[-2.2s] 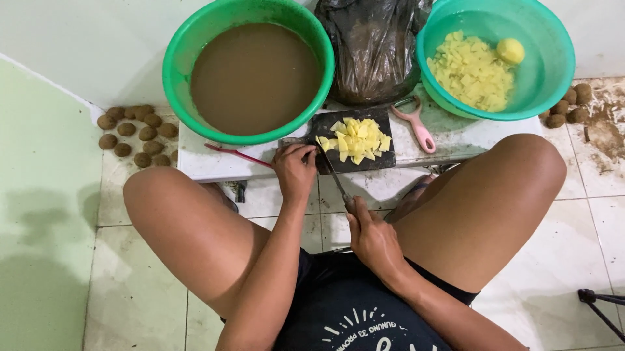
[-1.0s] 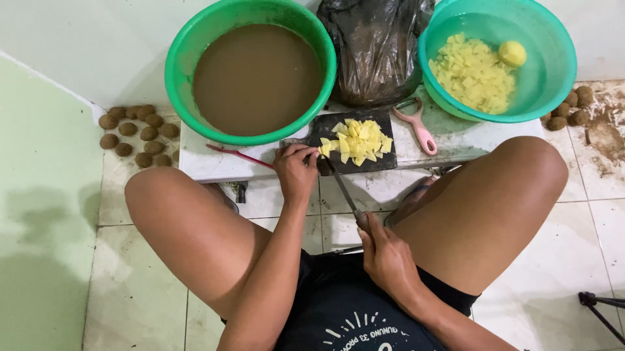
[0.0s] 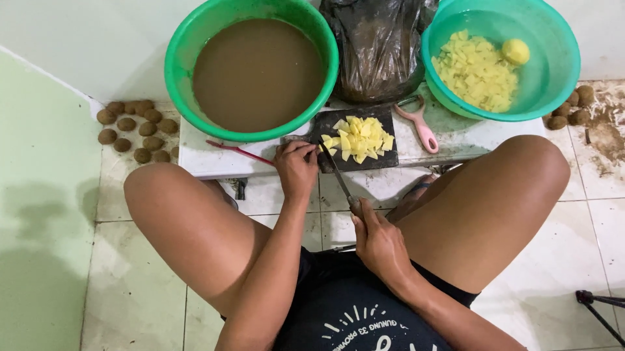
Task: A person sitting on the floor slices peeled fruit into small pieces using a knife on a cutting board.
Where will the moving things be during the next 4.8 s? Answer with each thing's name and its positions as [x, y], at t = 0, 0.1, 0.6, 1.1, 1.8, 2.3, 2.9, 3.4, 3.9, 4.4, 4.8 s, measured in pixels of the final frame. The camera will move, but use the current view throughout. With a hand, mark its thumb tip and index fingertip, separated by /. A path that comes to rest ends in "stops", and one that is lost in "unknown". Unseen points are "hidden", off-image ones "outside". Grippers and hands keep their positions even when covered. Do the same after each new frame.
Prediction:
kitchen knife: [342, 182] [342, 181] [342, 186] [343, 185] [342, 180] [342, 181] [351, 192] [342, 186] [368, 174] [408, 160] [435, 167]
left hand: [316, 152]/[316, 147] [317, 153]/[317, 148] [318, 152]/[319, 148] [316, 153]/[316, 148] [317, 151]/[319, 149] [317, 149]/[317, 148] [317, 151]/[316, 149] [304, 151]/[311, 140] [338, 154]/[350, 144] [351, 144]/[353, 131] [312, 157]/[310, 131]
right hand: [354, 218]/[358, 199] [352, 218]/[356, 199] [354, 220]/[359, 201] [357, 224]/[364, 203] [354, 216]/[358, 196] [353, 216]/[358, 196] [366, 229]/[370, 206] [354, 220]/[360, 202] [384, 207]/[384, 183] [441, 197]/[436, 179] [457, 206]/[468, 183]

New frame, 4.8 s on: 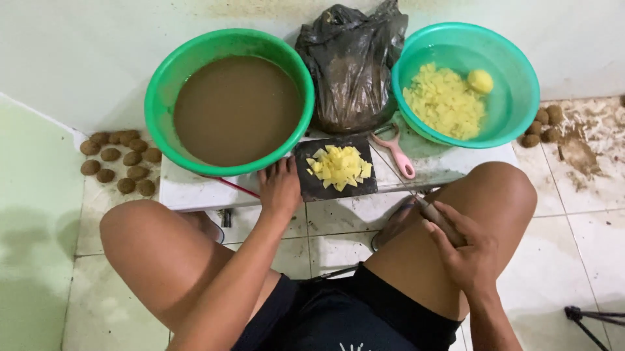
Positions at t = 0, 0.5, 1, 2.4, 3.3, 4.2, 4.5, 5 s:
kitchen knife: [408, 190] [412, 191] [418, 179] [438, 138] [454, 119] [453, 129] [461, 126] [457, 115]
black cutting board: [333, 169] [335, 176] [340, 176] [423, 108] [418, 111] [409, 111] stops
pile of yellow potato slices: [339, 166] [342, 172] [346, 171] [427, 103] [449, 104] [439, 102] hidden hidden
left hand: [293, 181]/[289, 156] [299, 202]/[286, 159] [315, 215]/[294, 192] [386, 130]/[369, 131] [388, 127]/[366, 126] [381, 131]/[359, 106] [382, 132]/[358, 101] [382, 136]/[359, 102]
right hand: [431, 229]/[440, 206] [434, 221]/[442, 202] [464, 205]/[451, 194] [453, 171]/[452, 144] [470, 155]/[473, 135] [473, 163]/[476, 145] [477, 162]/[478, 143] [475, 143]/[472, 128]

